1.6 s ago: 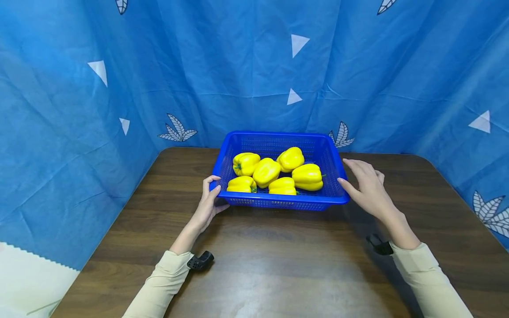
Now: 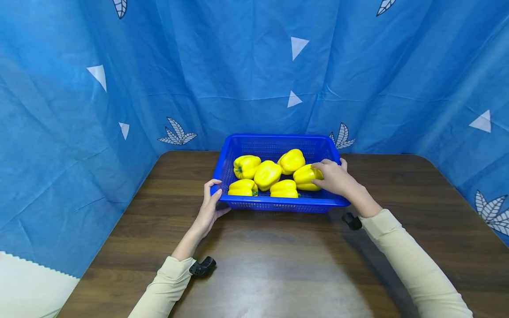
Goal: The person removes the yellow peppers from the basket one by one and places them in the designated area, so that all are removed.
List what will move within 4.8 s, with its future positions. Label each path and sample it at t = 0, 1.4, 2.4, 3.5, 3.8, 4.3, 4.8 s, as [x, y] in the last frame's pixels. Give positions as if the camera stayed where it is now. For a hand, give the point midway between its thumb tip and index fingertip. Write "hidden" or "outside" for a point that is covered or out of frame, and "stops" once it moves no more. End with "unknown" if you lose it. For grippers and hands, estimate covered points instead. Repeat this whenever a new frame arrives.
yellow bell pepper: [308, 178] [308, 179] [313, 173] [322, 161] [325, 161] [333, 159] [344, 157]
right hand: [313, 175] [302, 177] [309, 172] [323, 165] [326, 163] [336, 160] [348, 160]

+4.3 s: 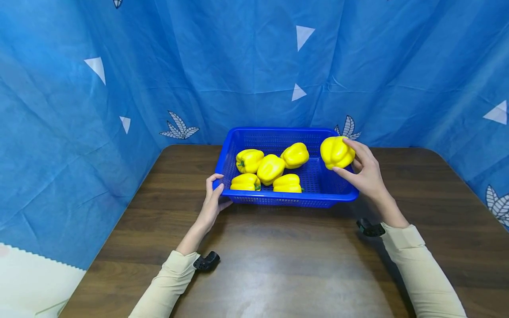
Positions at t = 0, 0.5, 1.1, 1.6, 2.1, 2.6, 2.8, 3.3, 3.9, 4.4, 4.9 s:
yellow bell pepper: [338, 153] [349, 151] [363, 150] [370, 153] [370, 159] [367, 164] [364, 168] stops
right hand: [341, 154] [353, 154] [369, 154] [377, 158] [376, 162] [372, 166] [370, 169] [373, 171] [371, 169] [370, 166] [368, 165]

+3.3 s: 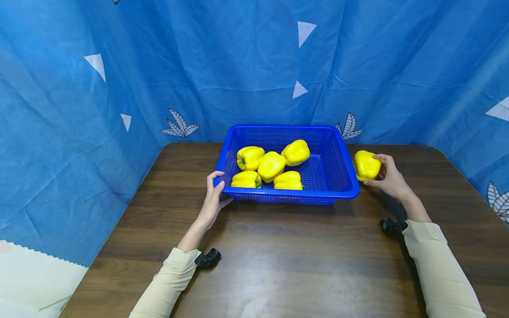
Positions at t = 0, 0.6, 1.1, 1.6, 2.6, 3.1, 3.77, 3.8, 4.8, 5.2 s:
right hand: [374, 169] [373, 166] [371, 163] [369, 162] [375, 162] [384, 160] [387, 149] [386, 148] [359, 149] [346, 152]

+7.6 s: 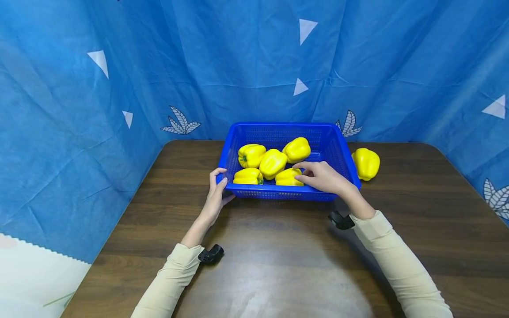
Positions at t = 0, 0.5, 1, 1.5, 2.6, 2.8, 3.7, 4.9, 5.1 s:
yellow bell pepper: [289, 178] [288, 178] [289, 177] [291, 176] [302, 175] [303, 175] [304, 174] [315, 162] [318, 158]
right hand: [295, 173] [291, 173] [288, 174] [286, 176] [301, 175] [302, 174] [303, 173] [315, 160] [321, 156]

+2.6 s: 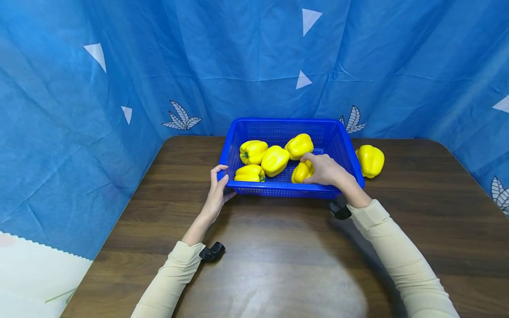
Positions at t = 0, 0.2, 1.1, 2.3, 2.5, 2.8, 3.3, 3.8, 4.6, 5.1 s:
yellow bell pepper: [305, 172] [306, 172] [306, 172] [318, 159] [321, 155] [326, 153] [337, 149] [350, 147] [376, 147] [391, 150]
right hand: [304, 173] [305, 172] [306, 171] [319, 158] [324, 154] [330, 152] [343, 149] [358, 148] [386, 150] [401, 152]

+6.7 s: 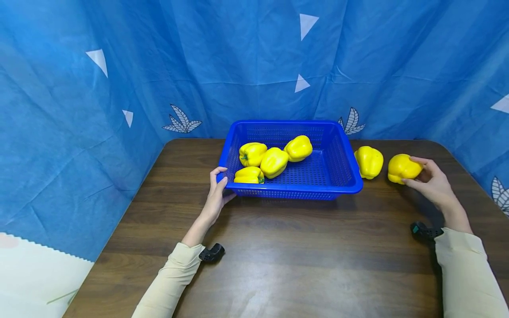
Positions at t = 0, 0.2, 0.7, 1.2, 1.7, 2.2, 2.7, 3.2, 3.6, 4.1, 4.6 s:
yellow bell pepper: [405, 169] [402, 170] [399, 168] [399, 169] [397, 168] stops
right hand: [411, 168] [407, 169] [409, 169] [407, 166] [404, 164] [402, 163] [402, 163] [404, 163] [408, 161] [412, 155] [409, 146]

